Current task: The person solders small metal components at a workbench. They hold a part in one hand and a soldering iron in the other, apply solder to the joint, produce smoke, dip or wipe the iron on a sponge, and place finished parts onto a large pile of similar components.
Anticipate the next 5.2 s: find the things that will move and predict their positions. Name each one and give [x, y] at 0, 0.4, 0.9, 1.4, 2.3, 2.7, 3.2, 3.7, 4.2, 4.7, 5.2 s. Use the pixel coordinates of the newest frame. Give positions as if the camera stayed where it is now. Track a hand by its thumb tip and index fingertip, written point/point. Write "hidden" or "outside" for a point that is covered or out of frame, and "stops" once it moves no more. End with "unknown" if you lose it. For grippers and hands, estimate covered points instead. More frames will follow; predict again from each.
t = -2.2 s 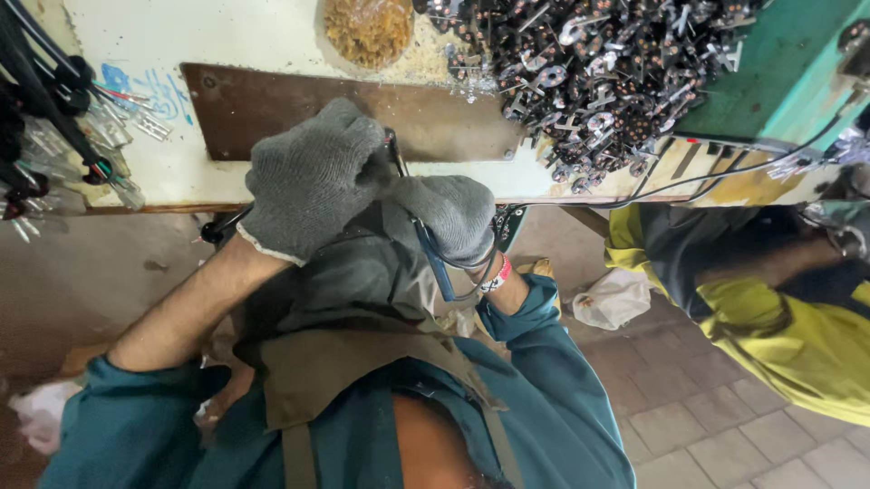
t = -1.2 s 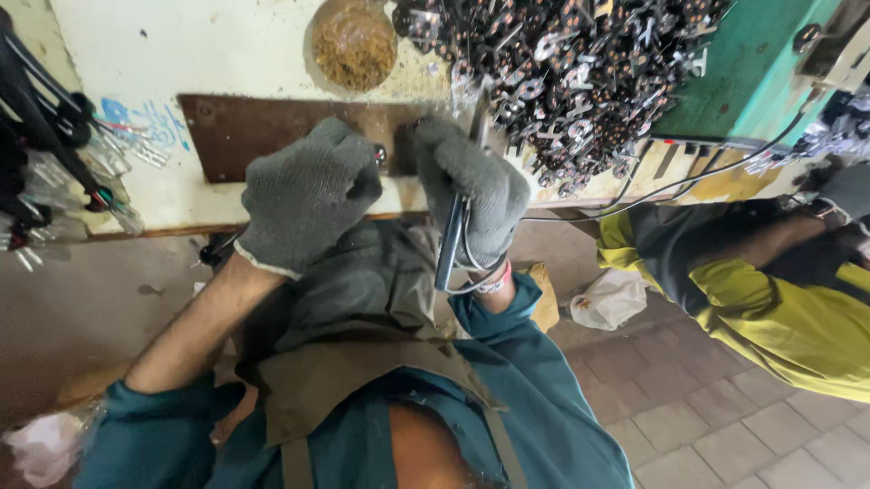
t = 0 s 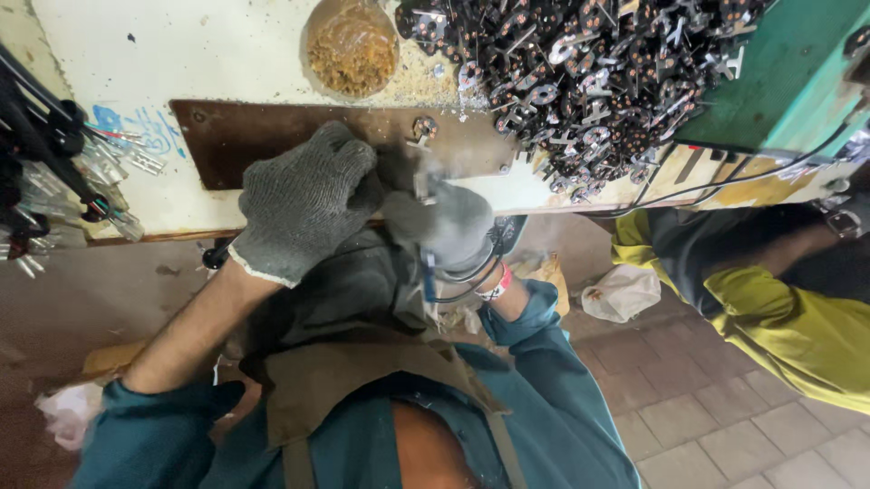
blue-handled soldering iron: [427, 224] [430, 215] [475, 252] [462, 199] [440, 201] [453, 201] [461, 208] [451, 207] [446, 198] [485, 204] [460, 192]
black cable with red and green wires: [222, 253] [342, 162] hidden hidden hidden hidden hidden hidden hidden hidden hidden
black cable with red and green wires: hidden hidden hidden hidden [337, 188] [349, 201] [371, 201] [365, 208] [352, 205] [333, 149] [299, 132]
left hand: [369, 179]/[361, 166] [343, 187]/[341, 162] [535, 216]/[546, 161] outside [339, 198]/[335, 178] [362, 213]/[354, 194] [368, 218]/[360, 199] [362, 226]/[357, 202] [360, 223]/[351, 203] [347, 141]/[334, 151] [299, 119]/[288, 112]
right hand: [405, 199]/[402, 182] [408, 186]/[403, 168] [457, 188]/[465, 178] [435, 162]/[446, 149] [419, 192]/[420, 176] [383, 193]/[440, 160] [385, 190]/[413, 166] [387, 216]/[414, 189] [419, 196]/[428, 160] [426, 162]/[445, 151] [419, 157]/[455, 152]

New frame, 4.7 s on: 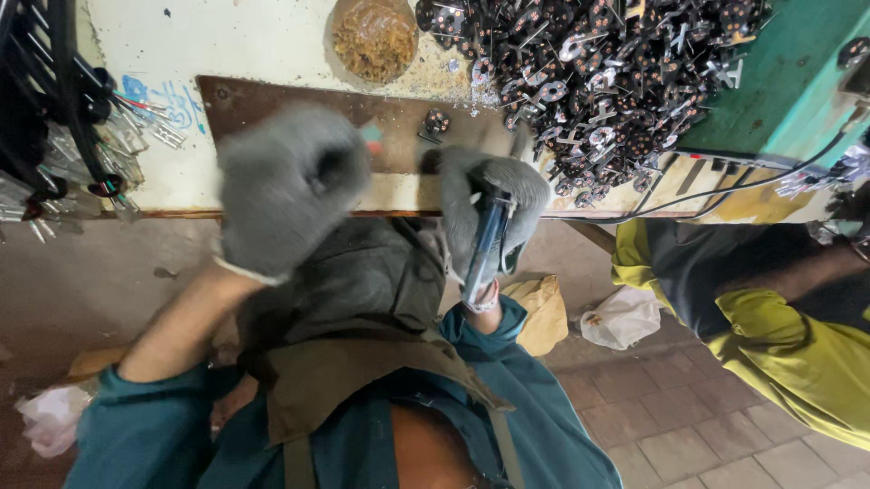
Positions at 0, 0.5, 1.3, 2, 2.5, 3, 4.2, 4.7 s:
blue-handled soldering iron: [498, 211] [473, 198] [453, 230] [441, 233] [432, 241] [435, 236] [427, 233] [495, 279]
black cable with red and green wires: [356, 147] [325, 129] [383, 146] [383, 148] hidden hidden hidden hidden
small black and metal contact piece: [435, 124] [435, 124] [391, 139] [397, 139] [398, 138] hidden [400, 140] [376, 148]
left hand: [370, 140]/[357, 149] [326, 117]/[317, 110] [374, 156]/[367, 155] [386, 168]/[382, 148] [386, 175]/[386, 150] [388, 166]/[387, 144] [385, 176]/[381, 150] [365, 163]/[365, 156]
right hand: [441, 169]/[462, 157] [435, 163]/[471, 158] [435, 215]/[440, 197] [426, 215]/[425, 202] [418, 225]/[414, 206] [420, 206]/[421, 198] [406, 205]/[411, 202] [454, 235]/[453, 226]

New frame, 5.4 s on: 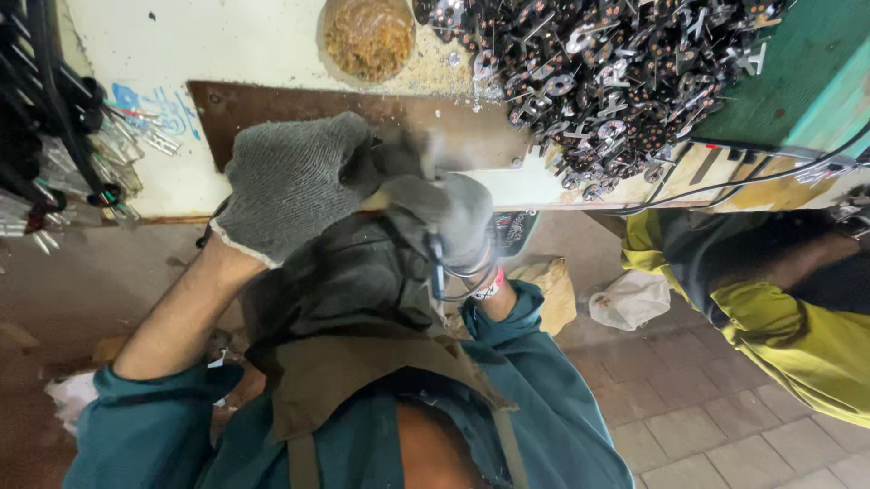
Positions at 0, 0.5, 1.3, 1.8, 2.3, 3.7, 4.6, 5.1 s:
blue-handled soldering iron: [435, 231] [454, 210] [469, 198] [478, 205] [436, 210] [446, 186] stops
black cable with red and green wires: [212, 224] [336, 160] [349, 180] [315, 24] [374, 189] [383, 151] [389, 147] [388, 145]
small black and metal contact piece: [356, 139] [344, 137] [375, 139] [378, 149] [380, 158] [395, 148] [397, 143] [395, 139]
left hand: [374, 161]/[358, 150] [338, 154]/[335, 147] [375, 184]/[369, 175] [317, 22]/[307, 32] [372, 200]/[365, 185] [378, 162]/[377, 145] [378, 155]/[376, 143] [378, 156]/[377, 136]
right hand: [402, 194]/[402, 186] [401, 198]/[429, 170] [405, 186]/[460, 154] [431, 166]/[448, 160] [400, 191]/[411, 161] [393, 170]/[421, 138] [394, 170]/[421, 137] [398, 167]/[422, 130]

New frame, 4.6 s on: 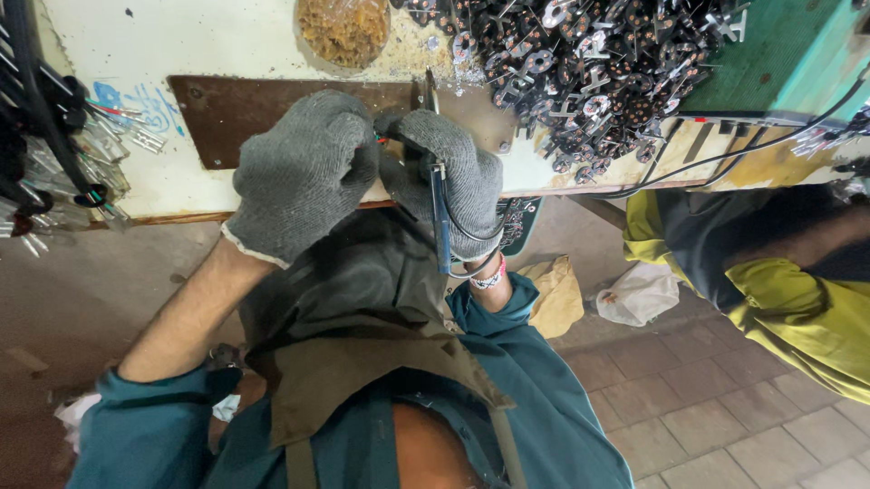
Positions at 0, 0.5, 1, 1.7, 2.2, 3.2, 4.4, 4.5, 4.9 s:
blue-handled soldering iron: [438, 174] [438, 177] [448, 219] [438, 227] [439, 224] [440, 228] [484, 217] [484, 207] [449, 197]
black cable with red and green wires: [377, 140] [376, 138] [377, 141] [375, 149] [377, 150] hidden [376, 150] [378, 151] [352, 148]
small black and metal contact piece: [385, 136] [383, 132] [382, 141] [381, 146] [383, 146] [384, 151] [383, 142] [383, 143] [357, 142]
left hand: [367, 149]/[363, 135] [366, 149]/[364, 129] [370, 149]/[361, 137] [373, 172]/[367, 150] [371, 166]/[368, 148] [375, 172]/[372, 147] [370, 155]/[369, 144] [373, 159]/[369, 146] [348, 154]/[342, 148]
right hand: [384, 165]/[408, 128] [388, 162]/[409, 121] [435, 211]/[434, 197] [405, 215]/[418, 196] [415, 214]/[421, 194] [414, 215]/[418, 196] [441, 206]/[444, 191] [452, 157]/[463, 146] [418, 153]/[420, 149]

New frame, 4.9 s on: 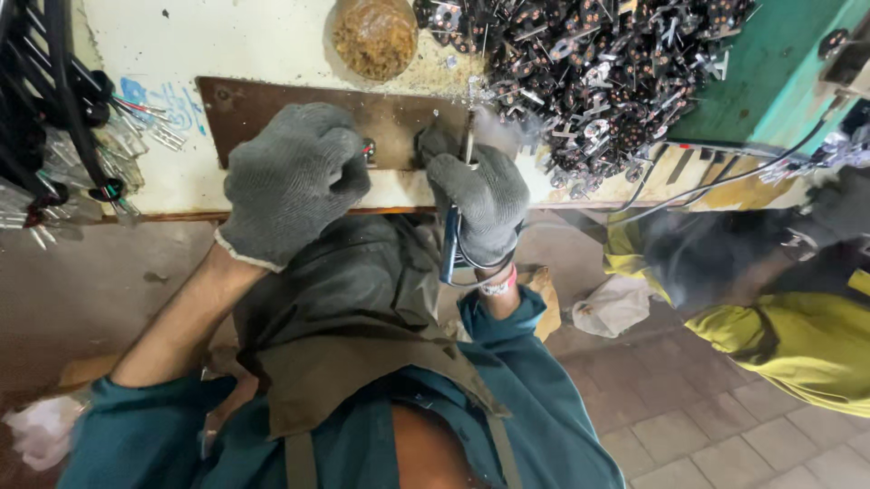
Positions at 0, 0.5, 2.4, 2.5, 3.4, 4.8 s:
blue-handled soldering iron: [455, 206] [458, 186] [464, 196] [505, 247] [426, 205] [461, 204]
small black and metal contact piece: [368, 149] [370, 148] [387, 153] [388, 152] hidden hidden
left hand: [359, 161]/[354, 155] [358, 163]/[355, 151] [373, 154]/[369, 146] [375, 149]/[369, 145] [388, 179]/[382, 144] [3, 102]/outside
right hand: [427, 163]/[431, 160] [426, 147]/[446, 135] [476, 175]/[457, 155] [474, 207]/[490, 180] [411, 183]/[405, 152] [438, 165]/[441, 150]

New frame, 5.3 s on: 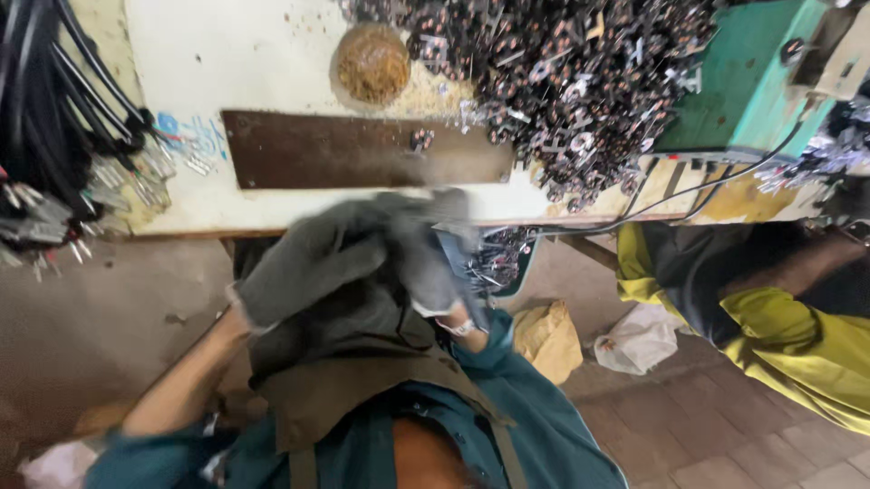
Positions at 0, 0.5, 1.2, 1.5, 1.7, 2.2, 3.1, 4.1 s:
blue-handled soldering iron: [449, 247] [448, 238] [465, 245] [459, 250] [456, 242] [473, 237] [473, 231] [443, 218]
black cable with red and green wires: [248, 147] [355, 212] [383, 225] [376, 224] [372, 221] [392, 224] [400, 220] [371, 173]
small black and metal contact piece: [421, 139] [421, 139] [421, 139] [421, 139] [421, 139] [421, 139] [421, 139] [384, 161]
left hand: [360, 259]/[373, 235] [360, 219]/[356, 205] [374, 230]/[369, 216] [366, 214]/[365, 211] [364, 225]/[360, 215] [395, 238]/[391, 225] [399, 228]/[392, 225] [368, 189]/[363, 172]
right hand: [435, 199]/[432, 195] [398, 227]/[429, 200] [403, 236]/[447, 212] [393, 247]/[408, 226] [385, 250]/[439, 212] [420, 211]/[449, 205] [414, 213]/[466, 201] [393, 213]/[434, 181]

